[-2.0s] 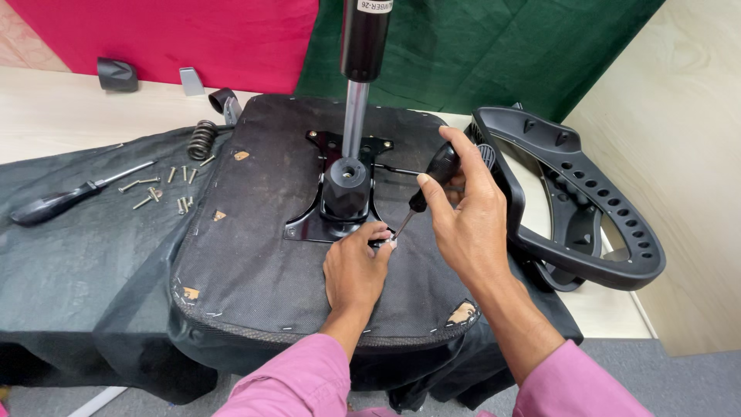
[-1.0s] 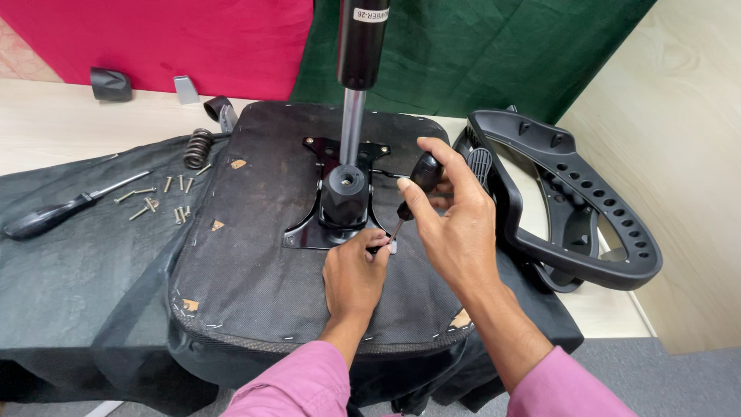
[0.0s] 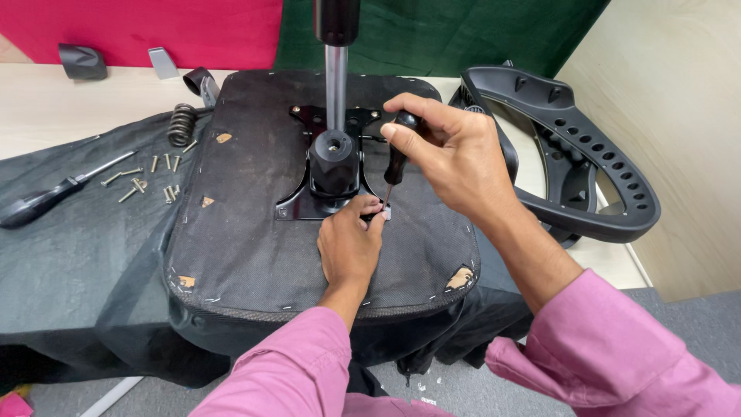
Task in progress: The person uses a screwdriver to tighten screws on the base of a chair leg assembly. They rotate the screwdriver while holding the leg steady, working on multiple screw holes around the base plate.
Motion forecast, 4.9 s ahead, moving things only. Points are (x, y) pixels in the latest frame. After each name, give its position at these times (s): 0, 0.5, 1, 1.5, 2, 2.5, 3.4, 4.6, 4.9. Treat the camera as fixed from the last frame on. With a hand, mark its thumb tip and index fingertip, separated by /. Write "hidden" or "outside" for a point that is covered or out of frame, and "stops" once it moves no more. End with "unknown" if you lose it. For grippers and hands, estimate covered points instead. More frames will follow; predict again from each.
right hand: (387, 134)/(384, 109) (387, 142)/(386, 110) (388, 133)/(392, 88) (398, 126)/(400, 101) (417, 120)/(427, 83) (403, 126)/(418, 95) (416, 126)/(424, 97) (412, 116)/(425, 78) (407, 115)/(422, 82)

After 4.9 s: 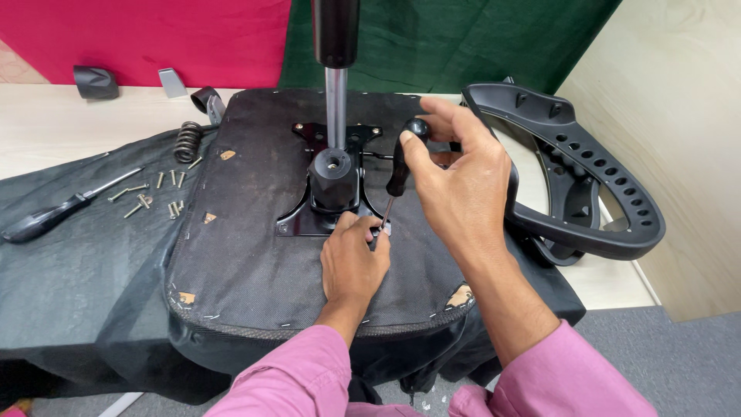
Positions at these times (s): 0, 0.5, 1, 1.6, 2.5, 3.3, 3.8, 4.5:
right hand: (408, 134)/(422, 102) (408, 146)/(412, 115) (396, 141)/(413, 120) (392, 139)/(407, 117) (392, 128)/(403, 102) (411, 134)/(420, 100) (392, 135)/(410, 108) (385, 134)/(405, 110)

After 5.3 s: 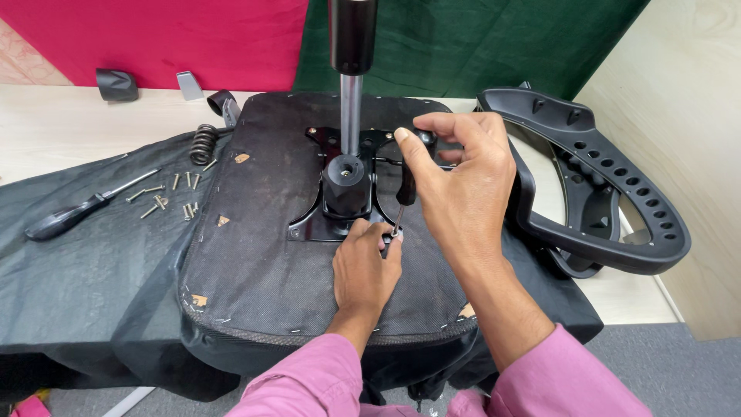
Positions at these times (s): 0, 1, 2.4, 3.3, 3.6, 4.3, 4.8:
right hand: (404, 138)/(421, 121) (415, 137)/(421, 114) (409, 136)/(425, 117) (411, 139)/(418, 118) (416, 135)/(421, 109) stops

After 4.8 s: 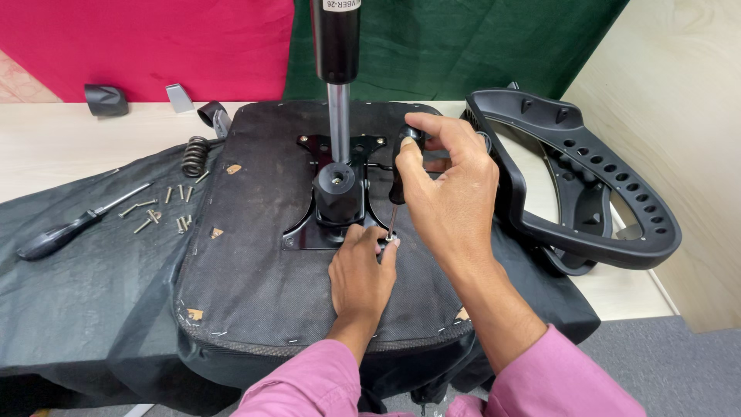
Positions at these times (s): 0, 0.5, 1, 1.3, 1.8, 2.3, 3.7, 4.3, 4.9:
right hand: (405, 142)/(407, 115) (394, 143)/(409, 120) (393, 143)/(405, 128) (393, 145)/(409, 121) (394, 148)/(411, 132) (389, 147)/(409, 132) (388, 145)/(409, 125) (398, 144)/(411, 115) (380, 152)/(396, 129)

